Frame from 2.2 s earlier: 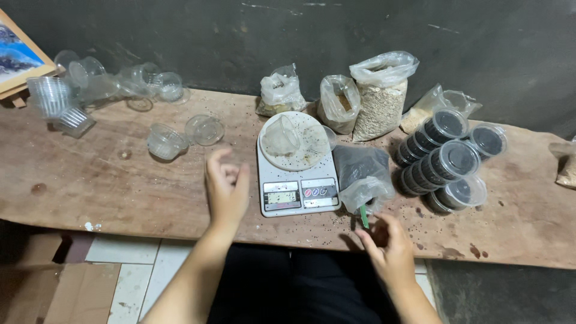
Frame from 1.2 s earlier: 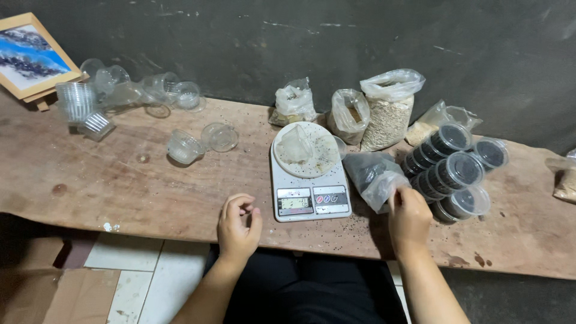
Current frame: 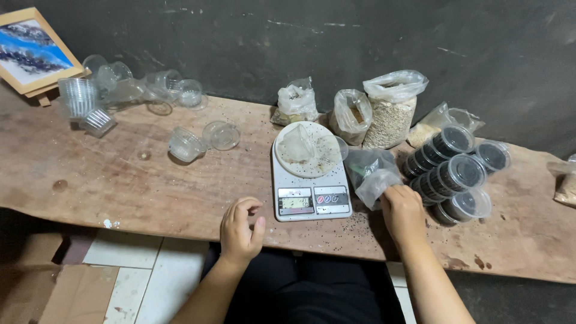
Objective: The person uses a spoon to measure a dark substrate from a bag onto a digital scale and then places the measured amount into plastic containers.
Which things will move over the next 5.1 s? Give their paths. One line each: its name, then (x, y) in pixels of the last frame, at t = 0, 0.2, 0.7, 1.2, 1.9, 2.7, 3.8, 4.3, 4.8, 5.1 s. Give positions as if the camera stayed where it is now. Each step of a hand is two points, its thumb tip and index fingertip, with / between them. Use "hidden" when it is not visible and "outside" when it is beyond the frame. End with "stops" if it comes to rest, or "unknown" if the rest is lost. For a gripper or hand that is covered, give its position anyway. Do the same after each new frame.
green plastic spoon: (368, 176) (378, 191) (379, 196) (377, 199) (381, 206) (399, 219) (384, 209) (353, 150) (323, 142) (319, 139)
right hand: (383, 194)/(383, 199) (391, 198)/(392, 201) (389, 208)/(390, 215) (385, 209)/(384, 217) (396, 209)/(397, 217) (423, 230)/(431, 247) (416, 220)/(422, 230) (379, 156)/(384, 165) (343, 142)/(347, 148) (336, 141)/(335, 148)

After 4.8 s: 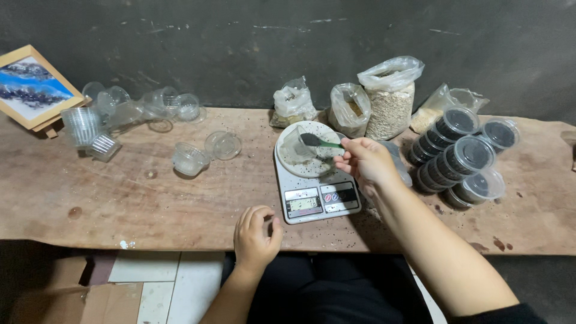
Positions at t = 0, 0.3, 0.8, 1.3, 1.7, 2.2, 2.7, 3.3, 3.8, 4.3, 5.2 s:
green plastic spoon: (322, 143) (318, 141) (411, 163) (442, 190) (448, 189) (428, 191) (429, 196) (417, 206) (386, 181) (387, 180) (388, 187)
small clear plastic cup: (296, 146) (296, 146) (296, 146) (300, 146) (302, 145) (310, 150) stops
left hand: (273, 219)/(272, 215) (273, 219)/(271, 214) (271, 207)/(266, 194) (305, 161)/(307, 136) (305, 158)/(301, 146) (310, 163)/(303, 157) (313, 165)/(304, 147) (308, 168)/(305, 161) (319, 166)/(310, 153) (279, 180)/(261, 164) (281, 207)/(266, 190)
right hand: (342, 140)/(347, 146) (335, 140)/(335, 148) (430, 188)/(431, 186) (467, 215)/(467, 215) (471, 212)/(471, 216) (453, 215)/(450, 218) (457, 220)/(457, 225) (446, 230)/(445, 230) (395, 179)/(393, 186) (389, 183)/(392, 187) (393, 190)/(395, 192)

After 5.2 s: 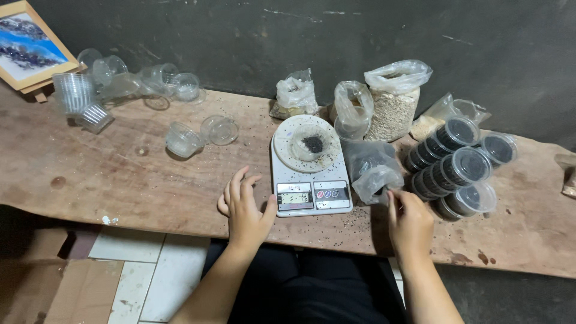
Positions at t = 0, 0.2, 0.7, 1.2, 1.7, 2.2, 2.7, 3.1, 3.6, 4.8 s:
green plastic spoon: (383, 188) (381, 189) (381, 192) (378, 194) (379, 195) (383, 197) (383, 197) (383, 197) (390, 208) (324, 144)
right hand: (388, 192)/(390, 194) (387, 189)/(388, 191) (389, 204)/(390, 208) (381, 200)/(379, 205) (395, 198)/(395, 203) (400, 204)/(401, 209) (400, 203)/(405, 214) (401, 206)/(404, 210) (418, 222)/(418, 227) (346, 149)/(347, 154)

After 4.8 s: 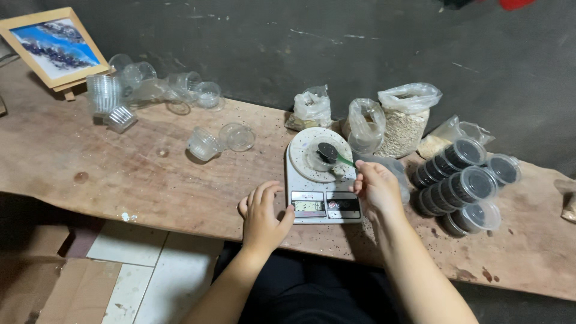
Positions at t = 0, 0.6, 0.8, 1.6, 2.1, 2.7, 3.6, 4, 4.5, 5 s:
green plastic spoon: (337, 157) (331, 155) (327, 156) (446, 185) (384, 201) (388, 192) (386, 198) (385, 197) (395, 201) (395, 212)
right hand: (358, 162)/(360, 167) (347, 150)/(349, 155) (335, 160)/(339, 158) (474, 207)/(476, 201) (390, 212)/(386, 206) (398, 212)/(394, 204) (397, 215)/(394, 209) (398, 213)/(396, 210) (405, 217)/(405, 215) (398, 221)/(399, 217)

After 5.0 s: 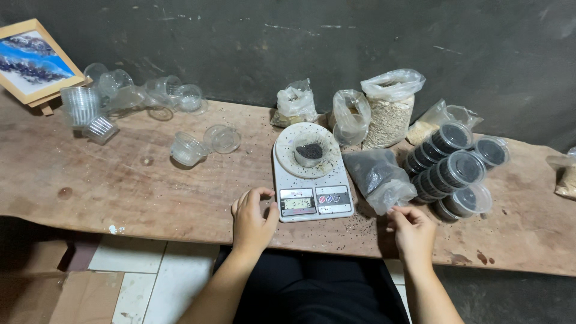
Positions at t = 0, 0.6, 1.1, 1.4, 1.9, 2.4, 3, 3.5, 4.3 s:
green plastic spoon: (388, 202) (377, 197) (387, 202) (392, 206) (397, 208) (401, 211) (429, 215) (412, 194) (335, 150)
right hand: (391, 211)/(393, 207) (386, 202)/(387, 201) (402, 209)/(402, 209) (412, 215)/(412, 213) (421, 219)/(420, 218) (426, 222)/(427, 221) (462, 230)/(461, 227) (443, 208)/(445, 206) (360, 154)/(360, 154)

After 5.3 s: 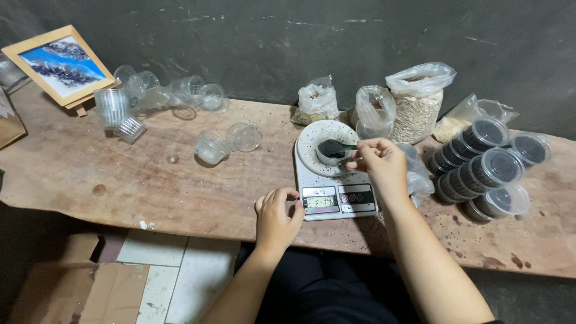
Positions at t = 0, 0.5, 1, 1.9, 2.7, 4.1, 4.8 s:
green plastic spoon: (341, 148) (339, 144) (393, 134) (405, 196) hidden (413, 202) (409, 198)
right hand: (358, 146)/(358, 144) (353, 143)/(353, 141) (411, 153)/(414, 148) (402, 203)/(402, 207) (407, 200)/(408, 199) (415, 213)/(413, 220) (410, 205)/(411, 205)

